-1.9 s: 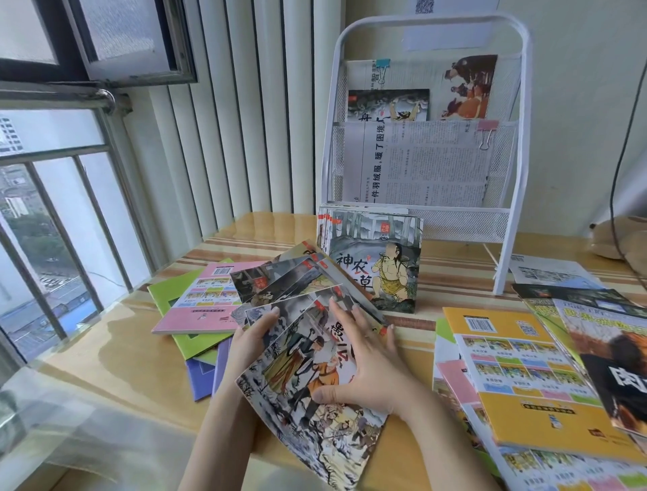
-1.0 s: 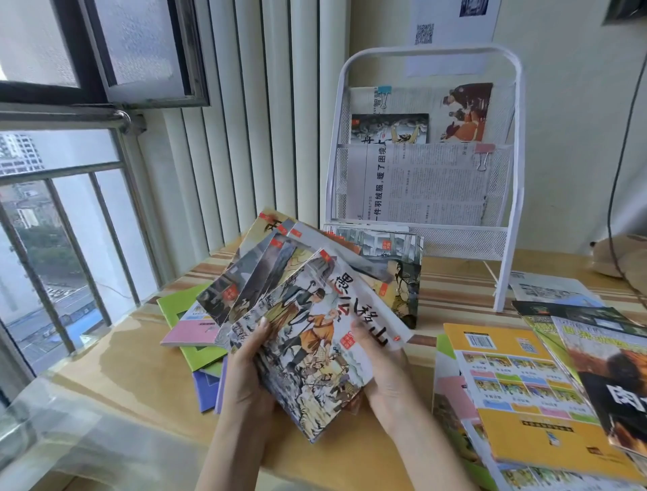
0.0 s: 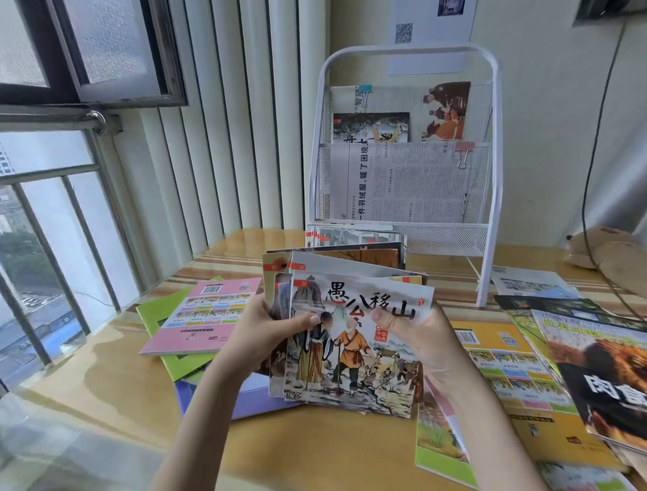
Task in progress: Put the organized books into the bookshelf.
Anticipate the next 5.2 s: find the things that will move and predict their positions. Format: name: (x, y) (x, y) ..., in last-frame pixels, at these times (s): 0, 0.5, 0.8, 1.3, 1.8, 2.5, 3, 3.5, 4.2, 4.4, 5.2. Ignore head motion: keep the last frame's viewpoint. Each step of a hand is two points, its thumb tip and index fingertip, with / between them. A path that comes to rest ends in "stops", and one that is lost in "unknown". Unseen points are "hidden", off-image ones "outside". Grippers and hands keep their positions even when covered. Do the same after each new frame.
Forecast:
stack of illustrated myth picture books: (349, 334) (344, 341) (340, 338) (341, 348) (330, 333) (343, 272) (370, 253) (379, 262) (339, 238) stops
orange archer picture book: (359, 258) (373, 266) (380, 274) (388, 275) (446, 255) (347, 345) (379, 266) (402, 262) (357, 290) stops
bird book with purple back: (258, 393) (258, 393) (258, 393) (258, 393) (258, 393) (258, 393) (281, 324) (257, 340) (242, 324) (243, 329) (228, 359)
green idiom storybook: hidden hidden hidden hidden hidden (198, 375) (245, 377) (174, 381) (250, 326) (270, 324) (288, 323)
pink idiom storybook: (202, 317) (202, 317) (202, 317) (202, 317) (202, 317) (202, 317) (202, 317) (202, 317) (202, 317) (202, 317) (162, 317)
green insect book: (165, 319) (165, 319) (165, 319) (165, 319) (165, 319) (165, 319) (165, 319) (165, 319) (165, 319) (165, 319) (135, 310)
left hand: (321, 320)/(312, 314) (332, 342)/(323, 326) (334, 334)/(327, 330) (321, 332)/(317, 322) (313, 309)/(312, 306) (329, 357)/(326, 333) (334, 292)/(308, 260) (256, 396)/(257, 374) (209, 361)/(216, 347) (216, 367)/(223, 353) (185, 339)/(175, 327)
right hand: (370, 313)/(374, 287) (412, 273)/(410, 277) (403, 261)/(400, 254) (442, 243)/(426, 239) (493, 163)/(466, 191) (366, 284)/(425, 250) (404, 265)/(416, 253) (423, 267)/(435, 257) (371, 281)/(374, 275) (293, 326)/(282, 327) (262, 346)/(269, 338)

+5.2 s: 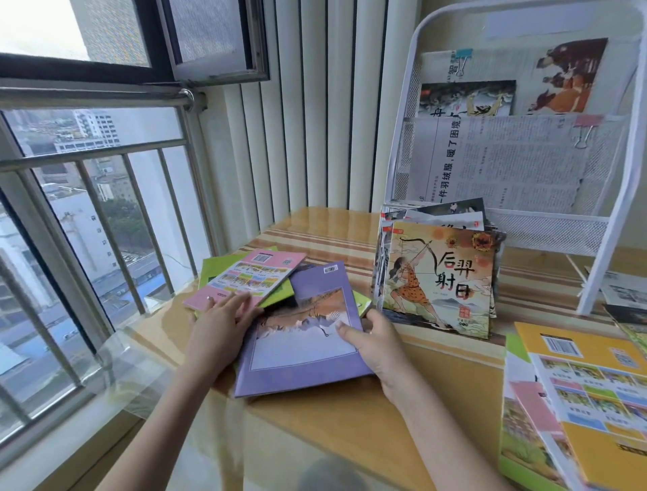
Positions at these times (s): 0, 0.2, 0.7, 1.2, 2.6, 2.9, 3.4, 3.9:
bird book with purple back: (301, 329) (300, 324) (295, 330) (298, 316) (377, 270) (379, 277) (403, 272) (340, 278)
blue aquatic animals book: (266, 360) (266, 360) (266, 360) hidden (256, 196) (262, 209) (277, 249) (256, 212)
green idiom storybook: (358, 303) (358, 296) (349, 304) (351, 274) (294, 305) (295, 326) (326, 325) (272, 301)
pink idiom storybook: (246, 280) (231, 277) (228, 275) (228, 276) (229, 287) stops
green insect book: (222, 271) (216, 272) (211, 267) (209, 268) (212, 293) stops
left hand: (259, 304)/(250, 292) (236, 288)/(225, 305) (234, 287)/(223, 305) (237, 289)/(225, 306) (286, 275)/(278, 260) (277, 255)/(270, 268) (260, 263)/(265, 257) (236, 250)/(235, 261)
right hand: (332, 322)/(338, 315) (333, 318)/(338, 304) (323, 305)/(337, 308) (324, 317)/(324, 307) (409, 297)/(415, 279) (415, 294)/(417, 278) (432, 299)/(432, 294) (356, 283)/(358, 273)

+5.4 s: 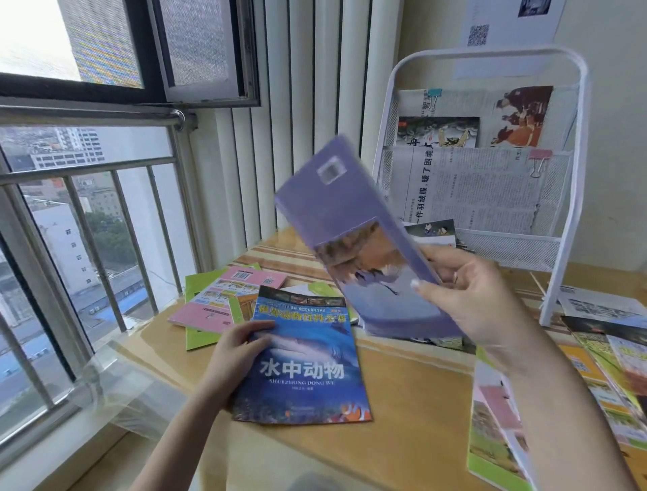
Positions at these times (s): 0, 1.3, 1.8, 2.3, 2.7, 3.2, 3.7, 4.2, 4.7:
bird book with purple back: (369, 248) (328, 334) (371, 407) (362, 405) stops
blue aquatic animals book: (301, 356) (315, 244) (346, 338) (314, 431) stops
green idiom storybook: (258, 305) (258, 305) (258, 305) (276, 297) (243, 293) (243, 301) (263, 287) (312, 311) (291, 310)
pink idiom storybook: (224, 299) (224, 299) (224, 299) (224, 299) (211, 316) (247, 330) (268, 326) (304, 349) (275, 348)
green insect book: (202, 309) (202, 309) (202, 309) (202, 309) (202, 309) (202, 309) (202, 309) (232, 301) (193, 242)
left hand: (269, 337)/(278, 326) (303, 337)/(311, 354) (279, 337)/(272, 329) (277, 319)/(268, 306) (263, 288)/(235, 307) (242, 309)/(211, 308) (248, 296)/(252, 309) (263, 325)/(248, 301) (137, 241)/(143, 254)
right hand: (405, 285)/(394, 254) (367, 327)/(380, 304) (399, 359)/(382, 330) (405, 354)/(393, 329) (403, 355)/(393, 330) (361, 330)/(347, 318) (311, 299)/(301, 312) (328, 323)/(335, 313) (305, 320)/(304, 312)

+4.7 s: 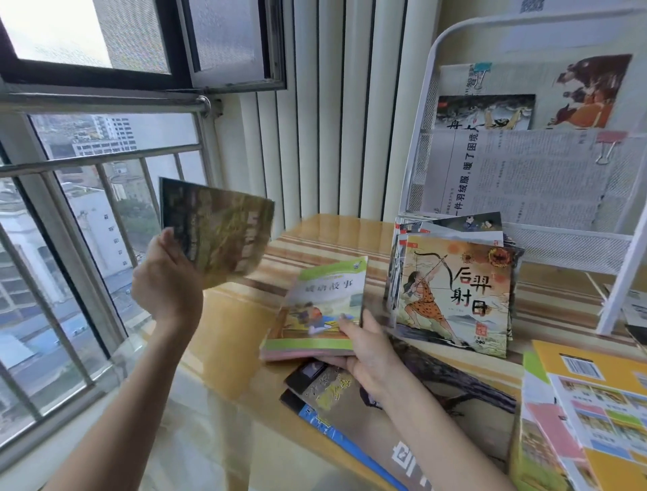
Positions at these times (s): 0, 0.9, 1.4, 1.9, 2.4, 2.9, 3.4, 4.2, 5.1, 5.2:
green idiom storybook: (318, 309) (304, 326) stops
green insect book: (217, 233) (392, 341) (387, 407) (398, 410) stops
yellow idiom storybook: (602, 410) (602, 410) (602, 410) (602, 410) (626, 423) (638, 378) (605, 424) (551, 370) (573, 289) (570, 282)
pink idiom storybook: (554, 433) (554, 433) (554, 433) (554, 433) outside outside outside (601, 482) outside outside
green idiom storybook: (534, 440) (534, 440) (534, 440) (534, 440) (534, 440) (534, 440) (500, 433) (495, 419) (518, 377) (524, 378)
left hand: (161, 231)/(167, 245) (307, 269)/(314, 260) (344, 325)/(337, 317) (345, 353)/(335, 321) (548, 419)/(533, 374) (593, 446)/(568, 426) (526, 362)/(522, 391) (480, 311)/(493, 353) (468, 301)/(475, 310) (469, 297)/(486, 307)
right hand: (332, 318)/(331, 309) (469, 306)/(468, 310) (428, 373)/(450, 349) (437, 369)/(454, 330) (582, 437)/(599, 403) outside (598, 447)/(584, 394) (523, 471)/(568, 385) outside outside

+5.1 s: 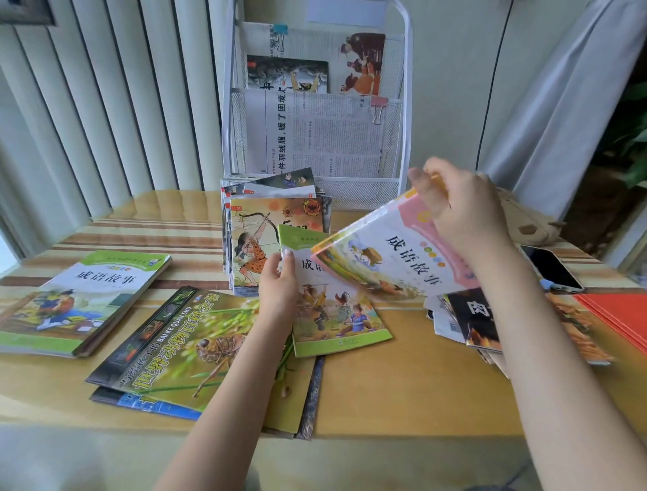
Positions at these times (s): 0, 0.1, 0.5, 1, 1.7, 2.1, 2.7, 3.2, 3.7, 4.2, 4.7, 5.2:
yellow idiom storybook: (364, 223) (360, 216) (423, 196) (374, 180) hidden hidden hidden hidden hidden hidden hidden hidden
pink idiom storybook: (404, 248) (406, 244) (361, 270) (360, 256) (315, 227) (75, 252) (97, 291) (207, 255) stops
green idiom storybook: (332, 299) (333, 298) (318, 235) (309, 238) hidden hidden hidden hidden hidden hidden hidden hidden
stack of animal books with lion cover: (485, 319) (485, 319) (485, 319) (485, 319) (485, 319) (485, 319) (485, 319) (485, 319) (513, 297) (447, 283) (449, 297) (449, 299)
left hand: (287, 246)/(297, 254) (286, 243)/(302, 249) (342, 262)/(338, 241) (356, 264)/(318, 232) (306, 231)/(281, 219) (66, 238)/(55, 242) (100, 278)/(71, 258) (397, 262)/(401, 251) (435, 278)/(424, 268) (412, 275)/(410, 271) (407, 278)/(392, 275) (412, 279)/(404, 278)
right hand: (412, 166)/(424, 192) (405, 139)/(429, 176) (327, 153)/(341, 180) (397, 230)/(371, 229) (374, 251)/(388, 232) (352, 262)/(370, 234) (343, 279)/(348, 253) (424, 265)/(431, 239) (453, 294)/(464, 264) (460, 290)/(469, 265) (518, 281)/(529, 301) (510, 294)/(515, 298)

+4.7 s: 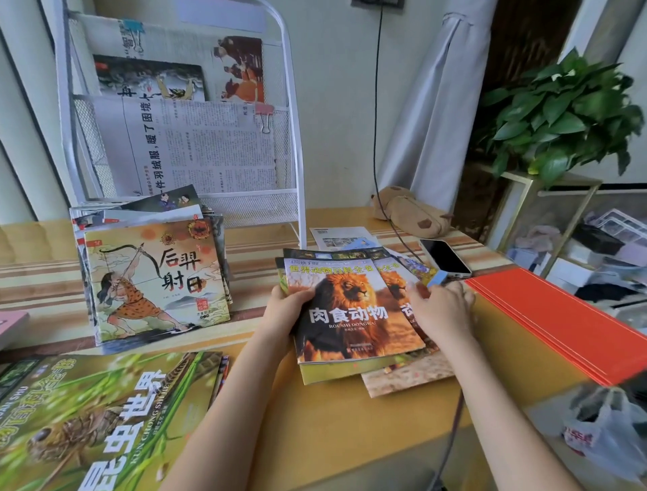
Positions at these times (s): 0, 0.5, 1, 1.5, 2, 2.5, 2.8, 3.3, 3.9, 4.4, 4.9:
stack of animal books with lion cover: (352, 309) (353, 310) (352, 312) (354, 318) (334, 282) (156, 330) (81, 398) (83, 409) (71, 413) stops
blue idiom storybook: (423, 273) (423, 273) (423, 273) (423, 273) (423, 273) (423, 273) (423, 273) (423, 273) (387, 276) (390, 269) (334, 274)
yellow-edged storybook: hidden hidden hidden hidden (321, 368) (321, 368) (321, 368) (321, 368) (321, 368) (402, 268) (349, 279)
left hand: (314, 293)/(300, 291) (319, 293)/(312, 292) (320, 293)/(316, 282) (328, 294)/(321, 284) (305, 283)/(291, 263) (97, 328)/(99, 326) (7, 429)/(64, 466) (98, 429)/(84, 375) (330, 296)/(329, 293) (343, 282)/(342, 284) (320, 277)/(319, 270)
right hand: (415, 279)/(429, 295) (409, 293)/(415, 295) (417, 299)/(422, 303) (381, 294)/(386, 300) (358, 263)/(361, 264) (146, 261)/(185, 236) (17, 371)/(57, 320) (109, 355)/(103, 335) (345, 290)/(376, 265) (365, 287)/(364, 266) (357, 255)/(360, 240)

